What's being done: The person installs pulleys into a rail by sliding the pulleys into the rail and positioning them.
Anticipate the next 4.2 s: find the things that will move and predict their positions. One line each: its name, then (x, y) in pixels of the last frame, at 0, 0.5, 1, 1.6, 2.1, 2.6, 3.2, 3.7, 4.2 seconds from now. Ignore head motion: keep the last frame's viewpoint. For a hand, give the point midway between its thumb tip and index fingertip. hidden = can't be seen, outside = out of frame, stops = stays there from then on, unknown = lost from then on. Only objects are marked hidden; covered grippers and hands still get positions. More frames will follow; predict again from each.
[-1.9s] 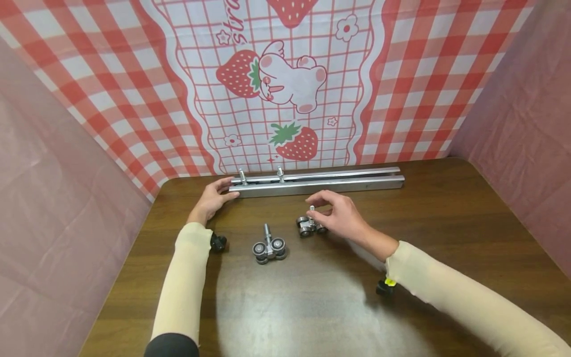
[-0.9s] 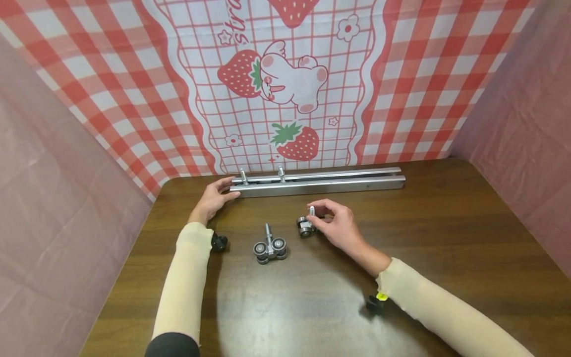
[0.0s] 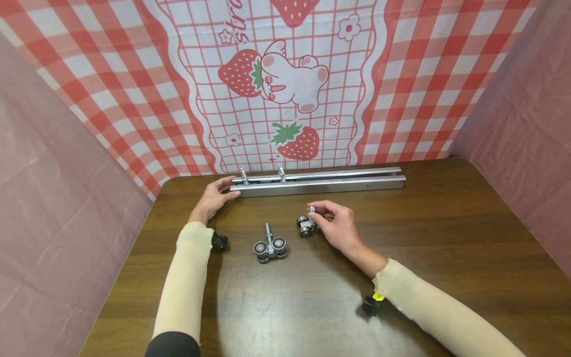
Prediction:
metal four-wheel pulley with bolt: (310, 224) (309, 221) (312, 216) (322, 210) (332, 211) (343, 210) (357, 204) (368, 199) (381, 196)
right hand: (313, 209) (314, 206) (317, 200) (327, 195) (338, 194) (350, 193) (365, 186) (376, 181) (389, 177)

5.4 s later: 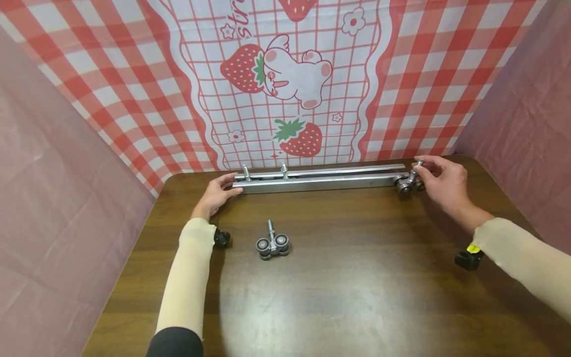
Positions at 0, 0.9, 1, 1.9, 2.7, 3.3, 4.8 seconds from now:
metal four-wheel pulley with bolt: (410, 181) (422, 171) (423, 169) (428, 161) (419, 169) (415, 172) (405, 170)
right hand: (418, 162) (431, 150) (433, 149) (440, 142) (429, 151) (423, 155) (412, 156)

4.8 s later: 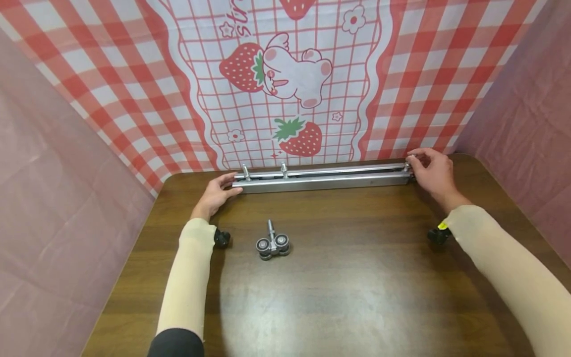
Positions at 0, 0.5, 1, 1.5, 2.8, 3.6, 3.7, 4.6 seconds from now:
metal four-wheel pulley with bolt: (406, 170) (402, 169) (400, 169) (384, 169) (325, 173) stops
right hand: (413, 156) (407, 155) (405, 156) (388, 157) (329, 161) (329, 161) (328, 162) (332, 151)

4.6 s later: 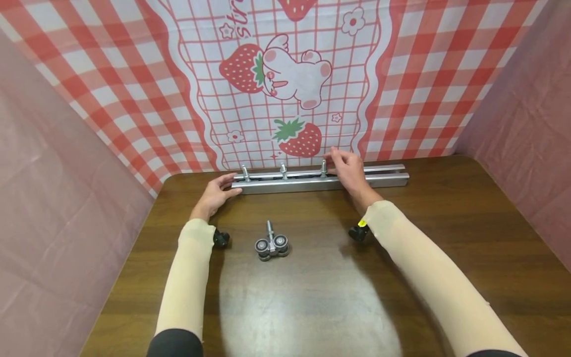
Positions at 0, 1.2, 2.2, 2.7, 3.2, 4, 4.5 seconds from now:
right hand: (332, 152) (327, 161) (315, 184) (305, 198) (290, 210) (275, 224) (271, 227)

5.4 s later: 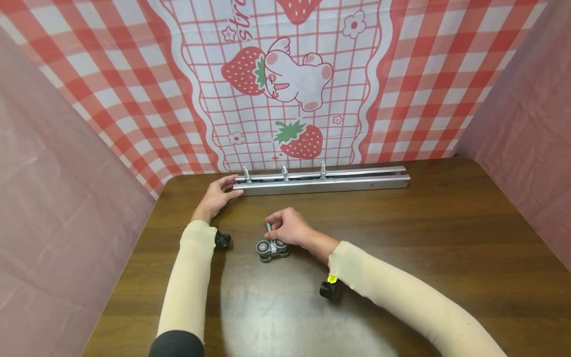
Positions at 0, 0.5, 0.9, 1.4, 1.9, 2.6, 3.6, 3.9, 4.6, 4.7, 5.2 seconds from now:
metal four-wheel pulley with bolt: (272, 246) (272, 246) (274, 240) (277, 241) (278, 239) (273, 234) stops
right hand: (271, 229) (271, 228) (272, 222) (273, 221) (277, 218) (278, 225) (273, 224) stops

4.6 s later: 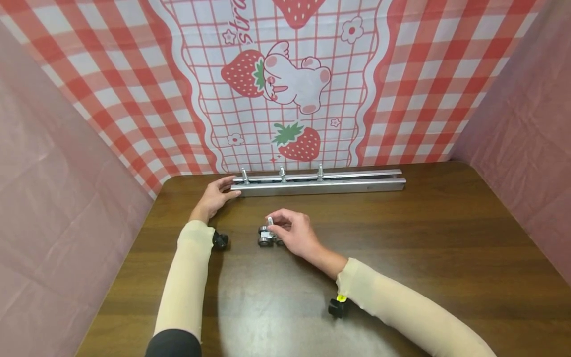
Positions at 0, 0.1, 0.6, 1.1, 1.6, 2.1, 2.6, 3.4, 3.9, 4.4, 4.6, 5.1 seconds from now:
metal four-wheel pulley with bolt: (269, 235) (269, 235) (269, 235) (276, 233) (295, 230) (312, 241) (332, 249) (373, 239) (388, 222) (407, 200) (411, 194) (418, 181)
right hand: (272, 223) (272, 223) (272, 223) (280, 218) (299, 218) (318, 228) (338, 237) (381, 228) (398, 208) (417, 185) (421, 177) (430, 164)

